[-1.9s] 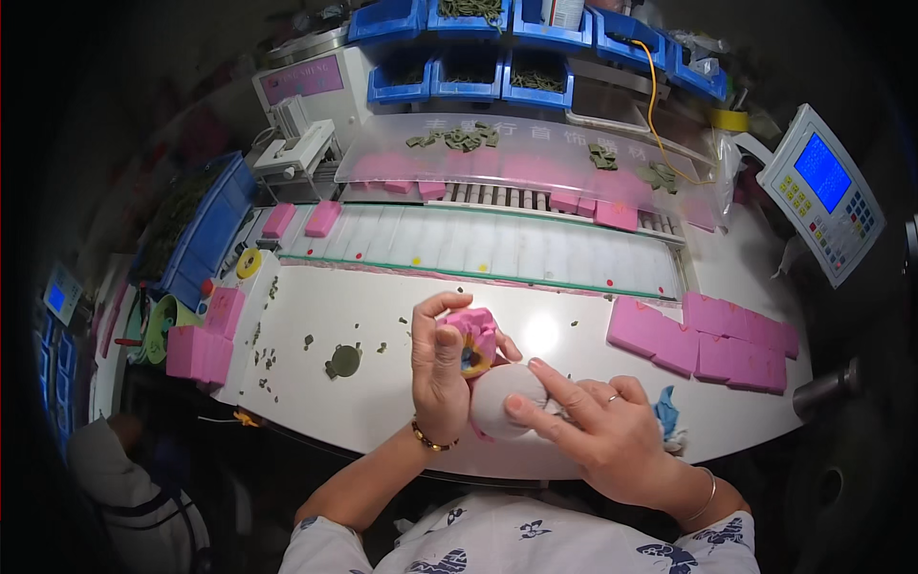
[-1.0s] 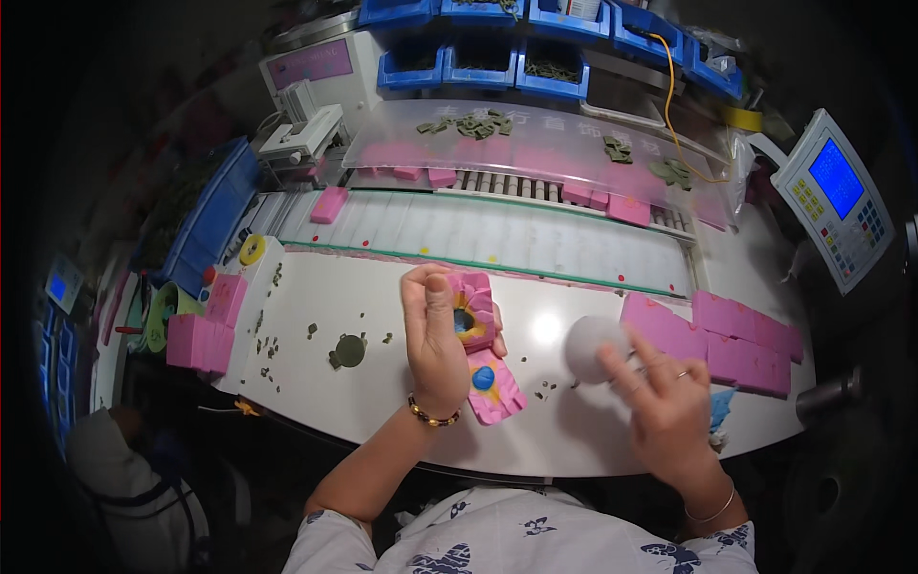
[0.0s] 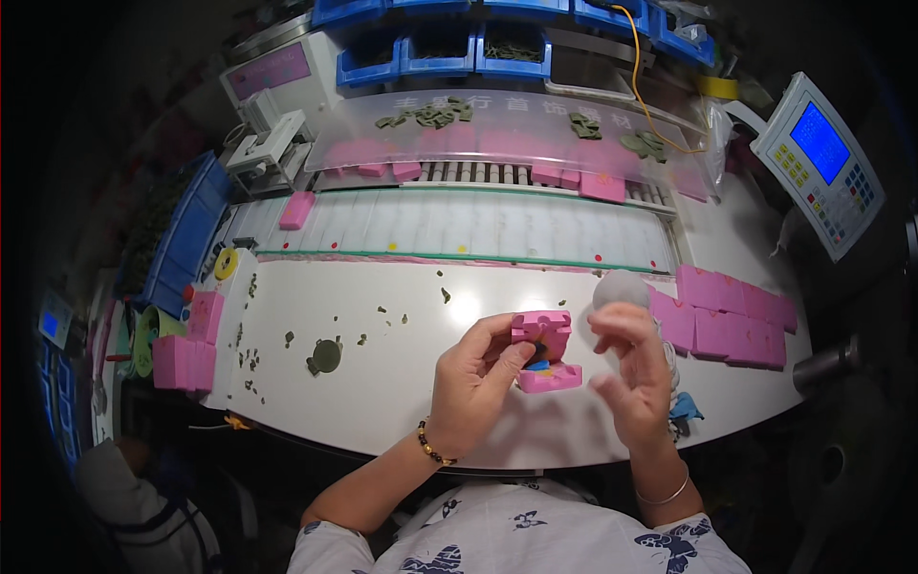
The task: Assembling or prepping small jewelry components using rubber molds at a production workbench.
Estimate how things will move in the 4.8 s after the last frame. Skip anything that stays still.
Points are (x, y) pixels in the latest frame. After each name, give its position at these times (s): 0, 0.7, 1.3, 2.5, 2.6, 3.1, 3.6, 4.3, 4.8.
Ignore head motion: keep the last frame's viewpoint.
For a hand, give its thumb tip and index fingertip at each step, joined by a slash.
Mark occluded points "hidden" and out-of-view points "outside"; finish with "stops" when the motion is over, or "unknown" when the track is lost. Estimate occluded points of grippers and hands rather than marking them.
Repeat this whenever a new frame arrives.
pink rubber mold with blue insert: (545, 350) (556, 369) (548, 374) (633, 329) (634, 330) (646, 339) (480, 303) (275, 279) (254, 356)
left hand: (524, 348)/(528, 318) (531, 384)/(545, 349) (528, 376)/(526, 351) (591, 369)/(588, 308) (581, 342)/(573, 282) (379, 319)/(337, 276) (281, 300)/(261, 275) (247, 409)/(227, 396) (247, 395)/(232, 380)
right hand: (585, 362)/(600, 319) (568, 385)/(574, 370) (547, 385)/(574, 344) (624, 342)/(637, 288) (624, 346)/(637, 290) (646, 338)/(655, 308) (453, 316)/(452, 284) (268, 297)/(275, 271) (257, 375)/(253, 346)

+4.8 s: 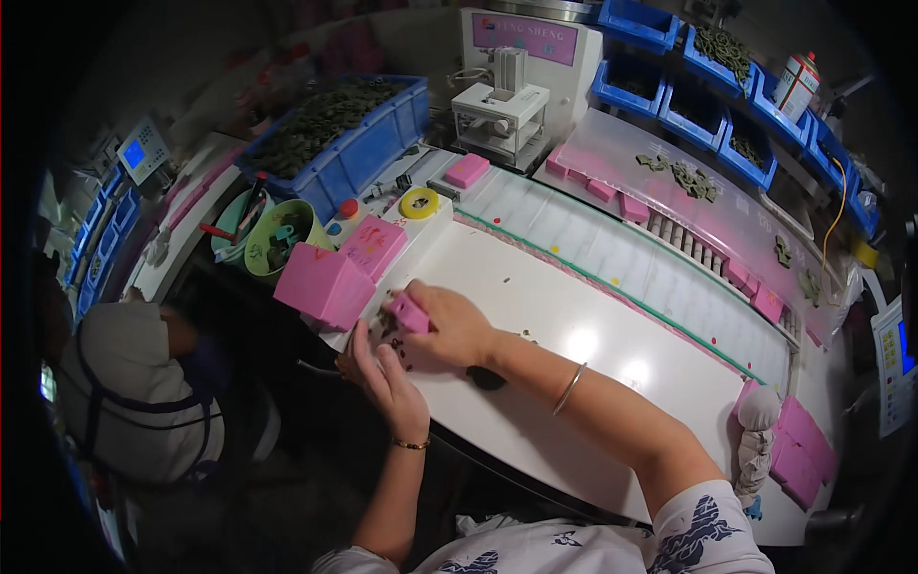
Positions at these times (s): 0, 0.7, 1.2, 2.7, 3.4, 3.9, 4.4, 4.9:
white cloth powder pouch: (755, 442) (755, 442) (755, 442) (755, 442) (775, 434) (775, 435) (731, 481) (760, 484)
pink rubber mold with blue insert: (409, 313) (551, 277) (497, 303) (601, 385) (558, 379) (583, 383) (559, 364) (553, 365)
left hand: (380, 349)/(364, 325) (394, 335)/(418, 314) (461, 280)/(484, 290) (514, 432)/(505, 412) (549, 376)/(550, 348) (571, 398)/(587, 357) (546, 377)/(568, 331) (726, 428)/(761, 385)
right hand: (404, 335)/(410, 302) (532, 287)/(517, 266) (491, 326)/(497, 302) (570, 399)/(582, 367) (752, 442)/(757, 430) (737, 449)/(778, 407) (714, 498)/(730, 455) (728, 505)/(760, 466)

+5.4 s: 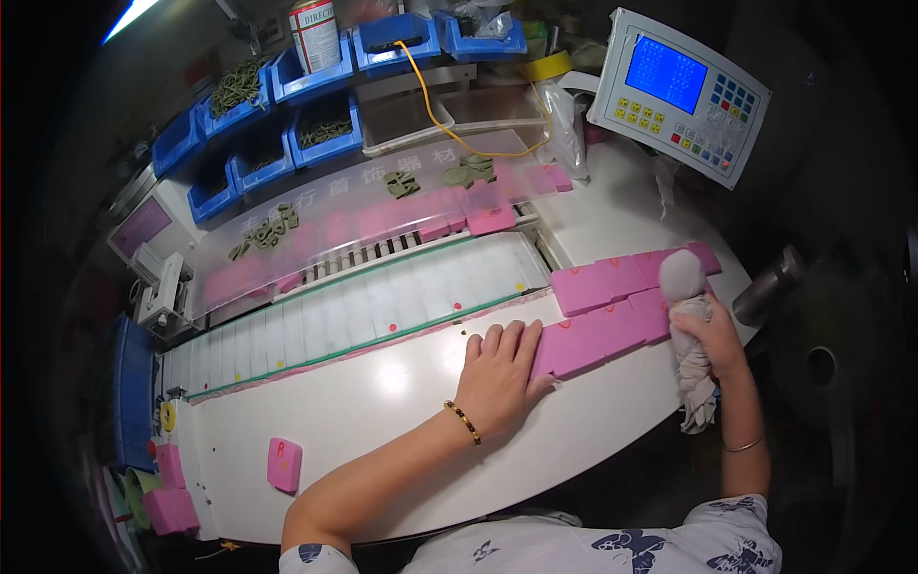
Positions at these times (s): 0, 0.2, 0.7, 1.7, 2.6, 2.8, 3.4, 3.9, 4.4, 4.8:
white cloth powder pouch: (690, 323) (636, 329) (660, 289) (666, 308) stops
pink rubber mold: hidden hidden hidden hidden (422, 398) (410, 388) (399, 359) (404, 417) (400, 422) (386, 426)
green wax ring: hidden hidden hidden hidden hidden hidden (404, 361) (393, 388) (383, 413) (401, 367)
pink rubber mold with red mark: (554, 352) (550, 354) (517, 360) stops
pink rubber mold with red mark: (607, 333) (590, 343) (575, 346) stops
left hand: (553, 380)/(536, 324) (546, 381)/(535, 323) (409, 376)/(394, 325) (396, 229)/(390, 209) (441, 438)/(400, 364) (444, 429)/(395, 338) (395, 385)/(368, 326) (390, 370)/(403, 368) (368, 374)/(388, 386) (343, 354)/(379, 369)
right hand: (680, 313)/(680, 297) (625, 351)/(633, 309) (646, 301)/(664, 261) (404, 415)/(383, 378) (431, 370)/(404, 356) (419, 411)/(403, 352) (429, 372)/(418, 316) (413, 411)/(383, 358) (402, 409)/(396, 391) (424, 382)/(422, 381)

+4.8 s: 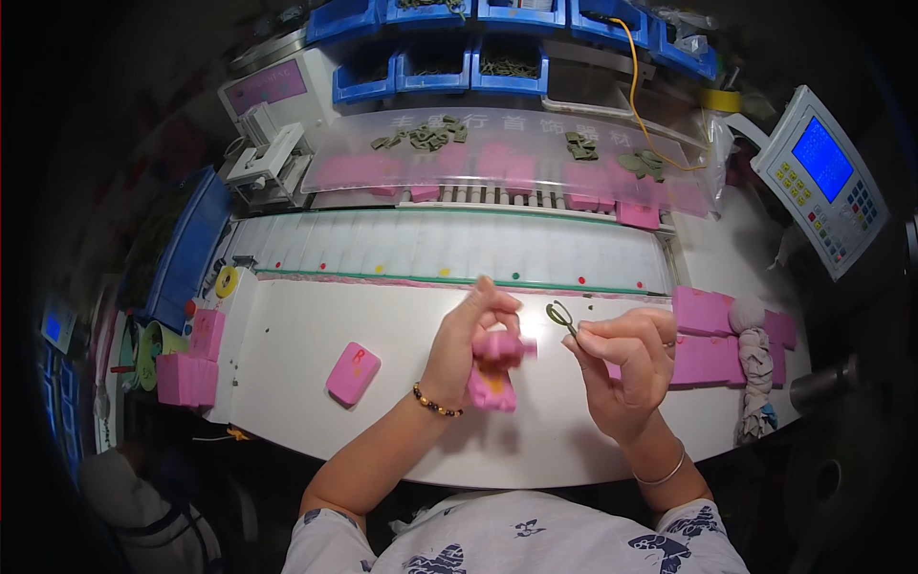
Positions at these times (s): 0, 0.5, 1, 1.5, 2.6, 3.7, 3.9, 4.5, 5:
white cloth powder pouch: (755, 359) (755, 359) (755, 359) (755, 359) (759, 334) (580, 380) (595, 382) (623, 359) (662, 342)
pink rubber mold: (496, 369) (521, 401) (512, 389) (445, 367) (540, 353) (552, 318) (527, 326) (497, 326) (488, 300)
green wax ring: (561, 316) (551, 344) (531, 316) (506, 326) hidden hidden hidden hidden hidden
left hand: (483, 281)/(512, 310) (547, 363)/(553, 356) (529, 335)/(534, 336) (498, 333)/(493, 340) (543, 304)/(550, 328) (534, 292)/(566, 318) (507, 273)/(547, 312) (452, 302)/(493, 256) (437, 277)/(480, 275)
right hand: (572, 338)/(585, 337) (561, 369)/(570, 365) (562, 360)/(559, 376) (588, 364)/(584, 357) (734, 358)/(772, 302) (597, 406)/(561, 375) (615, 406)/(581, 373) (622, 396)/(612, 346) (665, 366)/(658, 317)

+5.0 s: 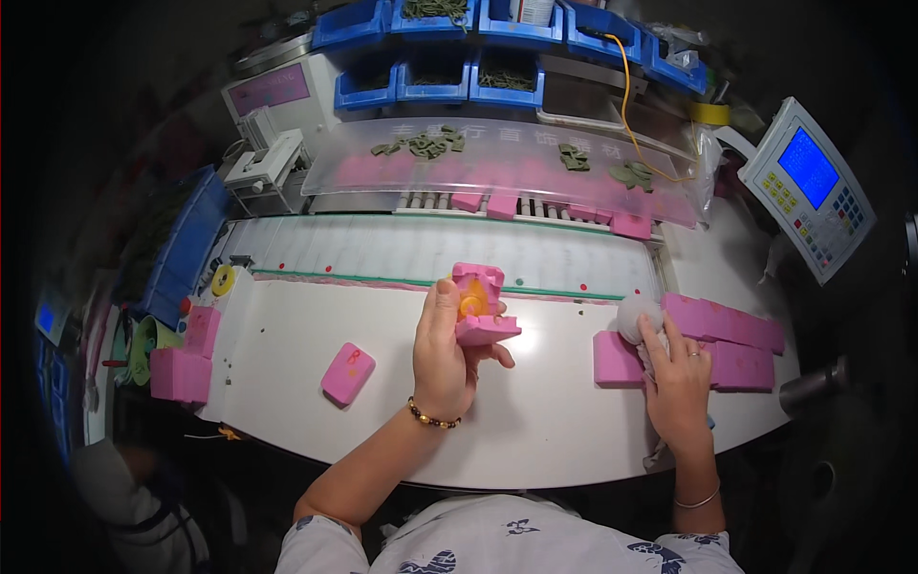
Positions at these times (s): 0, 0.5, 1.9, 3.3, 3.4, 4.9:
white cloth powder pouch: (650, 344) (654, 364) stops
pink rubber mold with blue insert: (347, 373) (347, 373) (347, 373) (358, 355) (347, 349) (280, 227)
pink rubber mold: (480, 306) (557, 382) (536, 347) (339, 227) stops
left hand: (434, 278)/(474, 278) (541, 366)/(547, 350) (538, 378)/(523, 341) (358, 388)/(345, 358) (359, 372)/(345, 345) (475, 330)/(468, 308)
right hand: (653, 368)/(646, 320) (564, 401)/(566, 394) (548, 367)/(559, 337) (817, 247)/(823, 240) (812, 244)/(818, 234) (534, 224)/(546, 197)

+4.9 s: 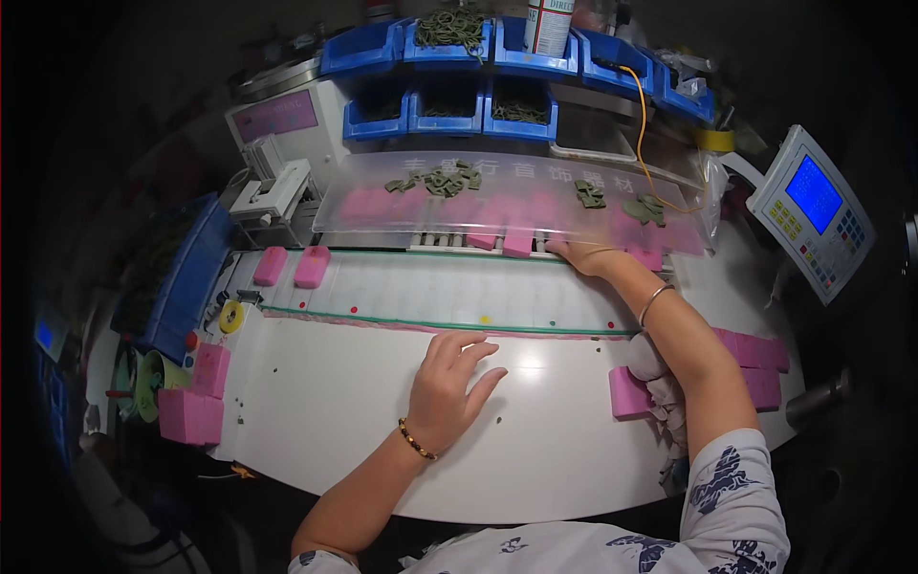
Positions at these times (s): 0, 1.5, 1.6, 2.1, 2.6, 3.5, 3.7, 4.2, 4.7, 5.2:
pink rubber mold: hidden (501, 405) (503, 410) (503, 410) (506, 409) (522, 461) (531, 442) (489, 431) (501, 218) (518, 385)
green wax ring: hidden (499, 388) (495, 394) (493, 406) (497, 416) (549, 396) (546, 390) (512, 364) hidden hidden
left hand: (498, 373)/(491, 352) (500, 352)/(500, 365) (501, 358)/(495, 370) (493, 360)/(493, 373) (481, 357)/(485, 362) (547, 414)/(552, 412) (543, 410)/(546, 402) (510, 381)/(513, 382) (521, 162)/(518, 185) (526, 333)/(535, 352)
right hand: (547, 259)/(558, 230) (503, 459)/(503, 432) (523, 432)/(522, 405) (517, 412)/(520, 392) (516, 416)/(517, 405) (562, 428)/(561, 423) (555, 417)/(563, 410) (562, 407)/(572, 407) (637, 397)/(648, 375) (651, 413)/(668, 350)

